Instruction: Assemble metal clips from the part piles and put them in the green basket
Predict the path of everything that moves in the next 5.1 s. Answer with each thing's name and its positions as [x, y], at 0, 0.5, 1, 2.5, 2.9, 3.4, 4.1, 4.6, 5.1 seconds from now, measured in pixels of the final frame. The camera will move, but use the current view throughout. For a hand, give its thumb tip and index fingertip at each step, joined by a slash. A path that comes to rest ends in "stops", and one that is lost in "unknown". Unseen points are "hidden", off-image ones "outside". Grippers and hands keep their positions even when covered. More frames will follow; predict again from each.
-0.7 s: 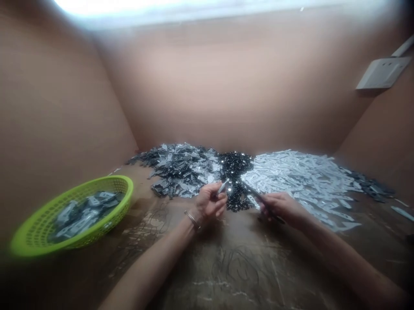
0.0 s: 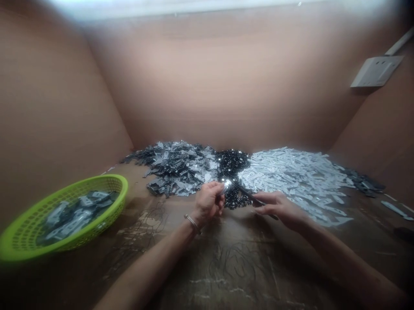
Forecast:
silver metal clip: [226, 185] [228, 188] [228, 189] [219, 183] [221, 184] [224, 184] [147, 177] [155, 229] hidden
slim dark metal tool: [254, 199] [253, 202] [252, 202] [247, 198] [246, 198] [247, 200] [242, 204] stops
left hand: [223, 187]/[223, 192] [227, 188]/[226, 193] [228, 189]/[227, 195] [218, 179]/[221, 185] [219, 180]/[223, 188] [222, 182]/[224, 189] [136, 168]/[151, 173] [141, 192]/[144, 176] [158, 201]/[158, 200]
right hand: [259, 208]/[250, 207] [255, 210]/[249, 209] [251, 213]/[248, 216] [249, 203]/[254, 215] [248, 204]/[251, 216] [248, 205]/[251, 216] [245, 211]/[244, 215] stops

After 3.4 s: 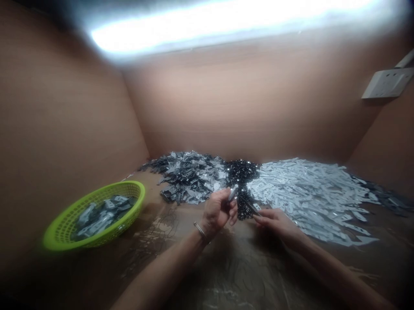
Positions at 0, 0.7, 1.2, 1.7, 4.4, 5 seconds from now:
silver metal clip: [232, 193] [165, 184] [170, 231] hidden hidden hidden
slim dark metal tool: [254, 210] [250, 214] [252, 215] [252, 216] hidden [266, 176]
left hand: [230, 191]/[232, 198] [157, 176]/[168, 181] [160, 197]/[162, 184] [171, 206]/[172, 206] [176, 205]/[170, 209] [218, 186]/[216, 186]

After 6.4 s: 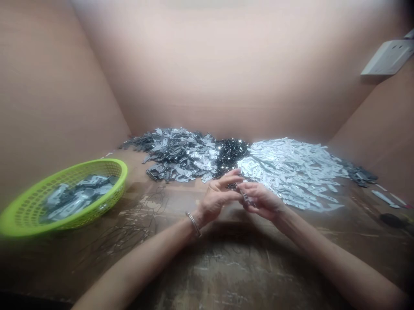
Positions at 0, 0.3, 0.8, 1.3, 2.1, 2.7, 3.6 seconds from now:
silver metal clip body: [239, 189] [239, 189] [231, 192] [232, 195] [235, 204] stops
left hand: [241, 191]/[243, 183] [234, 190]/[234, 195] [226, 197]/[225, 198] [228, 200]/[227, 199] [230, 204]/[229, 204] [231, 202]/[230, 203] [231, 200]/[230, 202]
right hand: [241, 191]/[239, 191] [243, 188]/[247, 188] [262, 190]/[261, 192] [256, 196]/[255, 200] [247, 199]/[246, 200] [234, 208]/[232, 205] [238, 204]/[237, 199]

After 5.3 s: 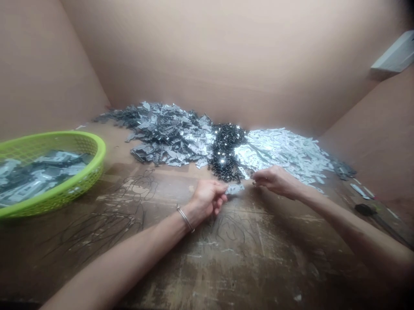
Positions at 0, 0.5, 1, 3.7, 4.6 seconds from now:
flat silver lever strip: hidden hidden hidden [252, 174] [256, 192]

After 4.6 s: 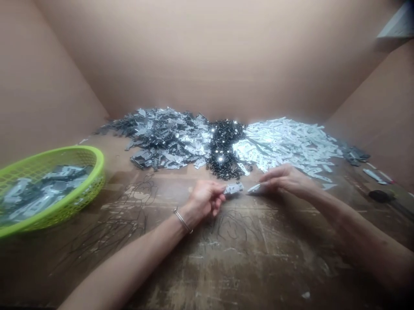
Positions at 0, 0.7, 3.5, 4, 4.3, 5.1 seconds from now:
green plastic basket: [43, 189] [43, 189] hidden hidden hidden [75, 182]
flat silver lever strip: [255, 188] [242, 183] hidden hidden hidden hidden
batch of assembled metal clips: [43, 191] [43, 191] hidden outside outside hidden
right hand: [265, 184]/[261, 184] [250, 182]/[248, 181] unknown

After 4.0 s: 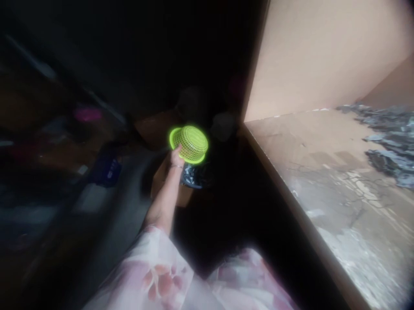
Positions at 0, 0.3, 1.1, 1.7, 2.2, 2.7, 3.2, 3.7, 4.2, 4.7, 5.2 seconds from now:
green plastic basket: [190, 144] [266, 88] [391, 137] stops
left hand: [184, 142]/[186, 142] [236, 125]/[234, 121] outside unknown

